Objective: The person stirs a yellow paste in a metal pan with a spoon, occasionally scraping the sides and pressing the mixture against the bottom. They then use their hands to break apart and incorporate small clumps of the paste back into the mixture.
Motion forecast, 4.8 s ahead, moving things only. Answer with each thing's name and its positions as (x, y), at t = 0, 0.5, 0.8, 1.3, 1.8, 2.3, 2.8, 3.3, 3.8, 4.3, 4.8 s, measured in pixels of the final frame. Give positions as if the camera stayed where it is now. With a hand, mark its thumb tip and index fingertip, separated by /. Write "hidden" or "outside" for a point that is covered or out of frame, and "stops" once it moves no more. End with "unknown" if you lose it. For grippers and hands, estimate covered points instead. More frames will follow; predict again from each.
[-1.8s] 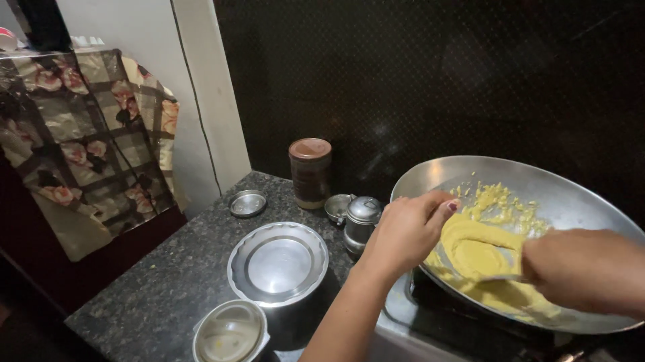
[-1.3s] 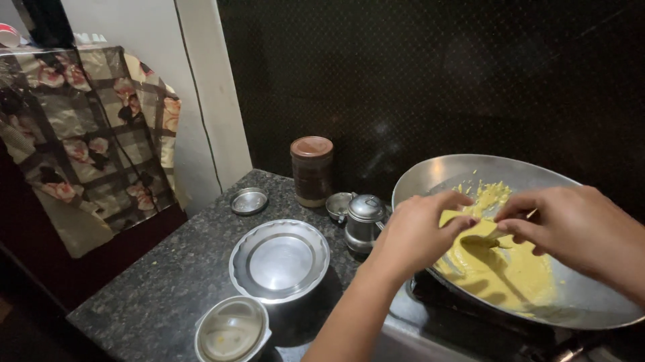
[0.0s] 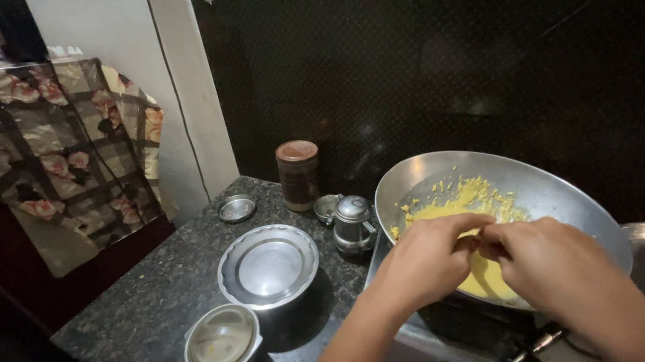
metal spoon: (472, 239) (472, 266) (468, 224) (467, 239) (468, 241) (455, 245) (458, 261) (458, 218) (457, 228) (473, 223) (475, 215)
left hand: (469, 244)/(488, 221) (452, 245)/(481, 218) (449, 240)/(476, 213) (448, 231)/(473, 207) (446, 226)/(468, 210) (417, 228)/(444, 200) (413, 227)/(442, 199) (428, 220)/(458, 197) (424, 225)/(453, 201) (419, 219)/(446, 199) (417, 220)/(442, 197)
right hand: (498, 249)/(490, 251) (502, 289)/(488, 280) (506, 245)/(484, 239) (512, 254)/(482, 245) (513, 256)/(487, 251) (490, 270)/(482, 258) (511, 286)/(494, 278) (494, 236)/(479, 230) (491, 239)/(486, 249) (506, 242)/(511, 249) (508, 231)/(508, 234)

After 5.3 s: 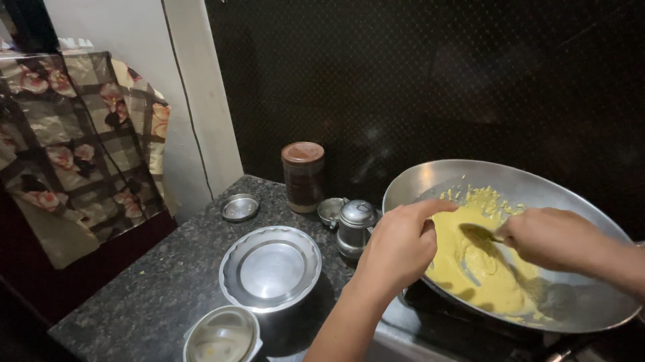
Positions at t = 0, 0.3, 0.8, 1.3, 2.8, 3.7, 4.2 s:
metal spoon: (484, 233) (518, 195) (482, 208) (459, 238) (498, 210) (531, 227) (467, 253)
left hand: (426, 226)/(452, 206) (433, 222)/(449, 205) (425, 226)/(451, 206) (421, 221)/(440, 196) (425, 225)/(446, 201) (431, 222)/(449, 202) (418, 213)/(436, 195)
right hand: (526, 247)/(531, 254) (562, 214)/(541, 210) (521, 222)/(510, 220) (514, 241)/(485, 237) (555, 232)/(525, 219) (573, 250)/(550, 231) (499, 258)/(494, 266)

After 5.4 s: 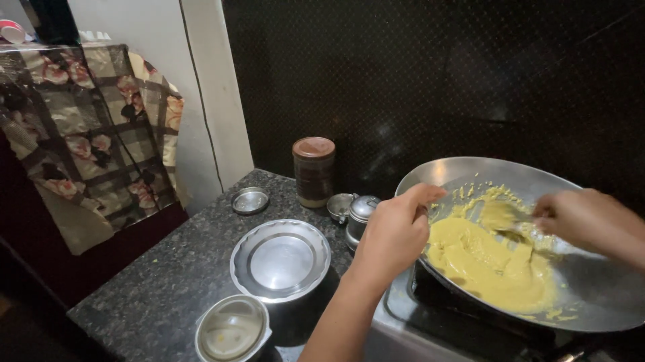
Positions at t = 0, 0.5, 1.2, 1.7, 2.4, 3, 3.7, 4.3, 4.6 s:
metal spoon: (511, 215) (524, 252) (482, 248) (482, 259) (497, 256) (486, 242) (471, 275) (483, 266) (466, 258)
left hand: (422, 206)/(442, 190) (420, 211)/(441, 193) (424, 216)/(444, 196) (430, 212)/(449, 195) (440, 216)/(459, 197) (447, 219)/(468, 202) (454, 227)/(467, 213) (467, 232)/(473, 217) (466, 232)/(476, 215)
right hand: (542, 230)/(544, 225) (556, 266)/(557, 267) (516, 258)/(521, 262) (525, 272)/(524, 277) (524, 265)/(520, 265) (506, 254)/(519, 257) (510, 290)/(514, 293) (515, 273)/(513, 275) (494, 272)/(496, 272)

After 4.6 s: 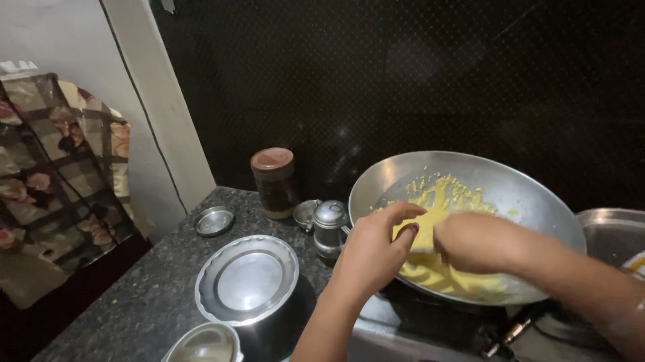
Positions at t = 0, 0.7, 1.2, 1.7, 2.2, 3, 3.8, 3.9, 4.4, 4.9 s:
metal spoon: (424, 249) (455, 231) (442, 231) (443, 195) (436, 200) (449, 212) (448, 239) (447, 219) (466, 180) (475, 200)
left hand: (414, 228)/(421, 211) (411, 223)/(423, 211) (408, 221)/(420, 209) (403, 220)/(415, 209) (396, 222)/(409, 211) (398, 221)/(410, 210) (398, 225)/(412, 215) (399, 223)/(411, 212) stops
right hand: (449, 260)/(451, 259) (464, 243)/(476, 237) (459, 241)/(469, 241) (467, 204)/(469, 207) (462, 204)/(464, 205) (490, 223)/(471, 227) (491, 232)/(465, 231) (502, 221)/(472, 223) (517, 201)/(478, 191) (512, 208)/(493, 186)

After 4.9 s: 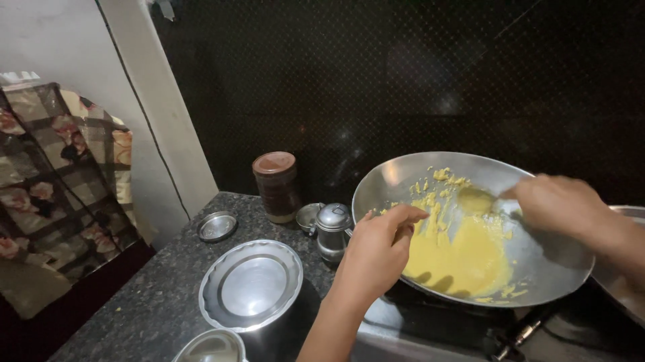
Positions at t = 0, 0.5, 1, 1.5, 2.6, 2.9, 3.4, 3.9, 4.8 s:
metal spoon: (484, 200) (474, 243) (478, 219) (443, 257) (452, 205) (464, 271) (468, 268) (480, 255) (454, 258)
left hand: (408, 225)/(426, 214) (405, 230)/(426, 216) (411, 227)/(425, 213) (383, 218)/(399, 203) (384, 225)/(404, 207) (381, 226)/(400, 208) (384, 227)/(402, 210) (384, 232)/(403, 213) (395, 231)/(410, 214)
right hand: (523, 208)/(502, 185) (544, 234)/(507, 230) (544, 222)/(510, 224) (475, 254)/(469, 265) (482, 217)/(467, 212) (499, 268)/(507, 276) (506, 258)/(497, 261) (511, 240)/(510, 244) (493, 265)/(479, 258)

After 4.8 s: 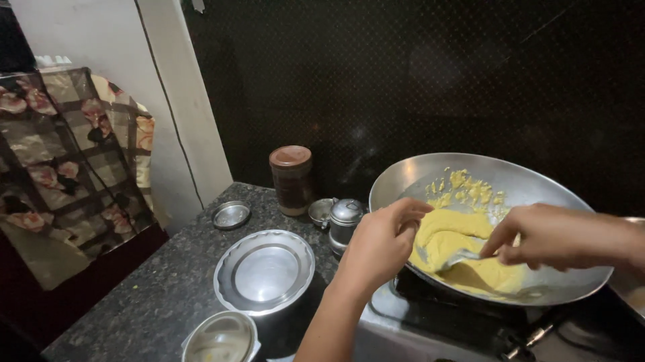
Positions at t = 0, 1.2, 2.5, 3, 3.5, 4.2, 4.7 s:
metal spoon: (464, 256) (468, 240) (456, 265) (464, 266) (479, 259) (452, 210) (445, 213)
right hand: (502, 264)/(488, 257) (487, 245)/(473, 241) (479, 260)/(473, 255) (479, 256)/(479, 255) (484, 247)/(483, 247) (470, 215)/(462, 209) (463, 221)/(459, 214)

